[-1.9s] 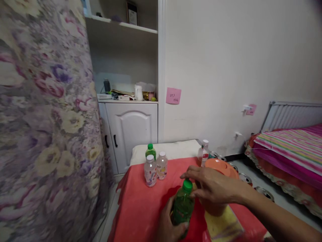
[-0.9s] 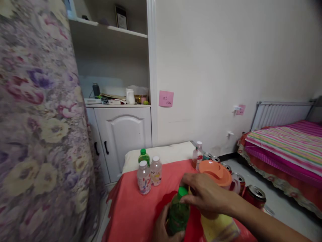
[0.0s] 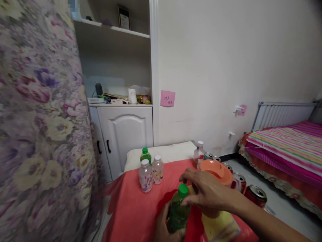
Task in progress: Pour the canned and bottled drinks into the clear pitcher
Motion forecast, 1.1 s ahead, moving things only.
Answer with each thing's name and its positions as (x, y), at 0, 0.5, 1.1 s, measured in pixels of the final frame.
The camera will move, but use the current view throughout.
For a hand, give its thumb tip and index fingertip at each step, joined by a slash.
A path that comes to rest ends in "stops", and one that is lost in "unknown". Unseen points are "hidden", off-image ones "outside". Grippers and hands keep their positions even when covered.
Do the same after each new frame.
right hand: (182, 204)/(181, 184) (184, 201)/(180, 189) (184, 203)/(182, 194)

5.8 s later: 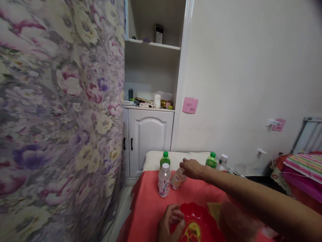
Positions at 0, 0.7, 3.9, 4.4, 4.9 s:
clear bottle with yellow fruit label: (178, 179) (194, 217) hidden (196, 223) (195, 218)
white bottle cap: hidden (205, 204) (233, 215) outside outside
left hand: (184, 220)/(180, 209) (194, 233)/(182, 200) unknown
right hand: (182, 173)/(181, 168) (208, 213)/(199, 203) (236, 224)/(226, 210) outside outside

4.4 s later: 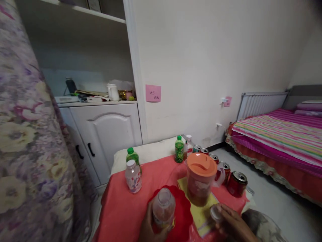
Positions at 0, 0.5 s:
white bottle cap: (215, 213) (225, 200)
left hand: (169, 221)/(160, 200) (169, 213)/(159, 198)
right hand: (217, 206)/(212, 215) (224, 192)/(224, 201)

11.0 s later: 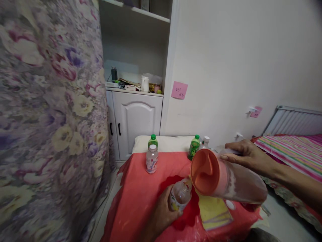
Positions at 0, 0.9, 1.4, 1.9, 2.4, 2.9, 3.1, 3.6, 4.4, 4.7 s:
clear bottle with yellow fruit label: (180, 196) (180, 197) (179, 196) (177, 193) (177, 192) (176, 190) (176, 190) (176, 190) (181, 193) (181, 194)
white bottle cap: (230, 204) (230, 204) (230, 204) (230, 204) (230, 204) (230, 204) (230, 204) (228, 200) (206, 195) (197, 185)
clear pitcher with orange lid: (227, 179) (226, 180) (216, 185) (215, 181) (212, 176) (211, 178) stops
left hand: (184, 212)/(183, 185) (183, 213)/(181, 187) (182, 211)/(181, 185) (181, 205)/(177, 183) (180, 204)/(176, 182) (178, 201)/(171, 182) (178, 200)/(171, 181) (179, 200)/(172, 182) (184, 207)/(178, 184) (183, 209)/(181, 185)
right hand: (220, 156)/(231, 164) (218, 158)/(234, 164) (220, 160)/(232, 169) (239, 164)/(242, 178) (236, 172)/(234, 182) (237, 180)/(231, 179) (241, 196)/(234, 192) (229, 202)/(229, 197) (206, 205)/(203, 189) (198, 194)/(194, 178)

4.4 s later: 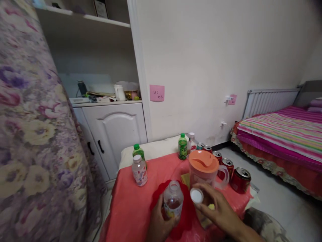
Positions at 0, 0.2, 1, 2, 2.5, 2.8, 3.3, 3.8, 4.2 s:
clear bottle with yellow fruit label: (173, 201) (173, 202) (171, 212) (169, 206) (169, 208) (170, 208) (168, 206) (167, 206) (166, 202)
white bottle cap: (196, 196) (185, 188) (176, 189) (173, 183) (171, 186) (172, 186) (170, 184) (169, 185) (168, 179)
left hand: (178, 215)/(170, 191) (177, 218)/(172, 192) (176, 226)/(171, 194) (174, 224)/(170, 193) (174, 224)/(170, 194) (175, 222)/(170, 193) (174, 219)/(168, 191) (172, 218)/(166, 191) (172, 212)/(164, 188)
right hand: (197, 207)/(192, 190) (186, 198)/(180, 182) (179, 195)/(168, 196) (173, 197)/(160, 183) (173, 197)/(163, 186) (173, 199)/(164, 185) (168, 199)/(166, 185) (171, 197)/(162, 189) (170, 188)/(161, 182)

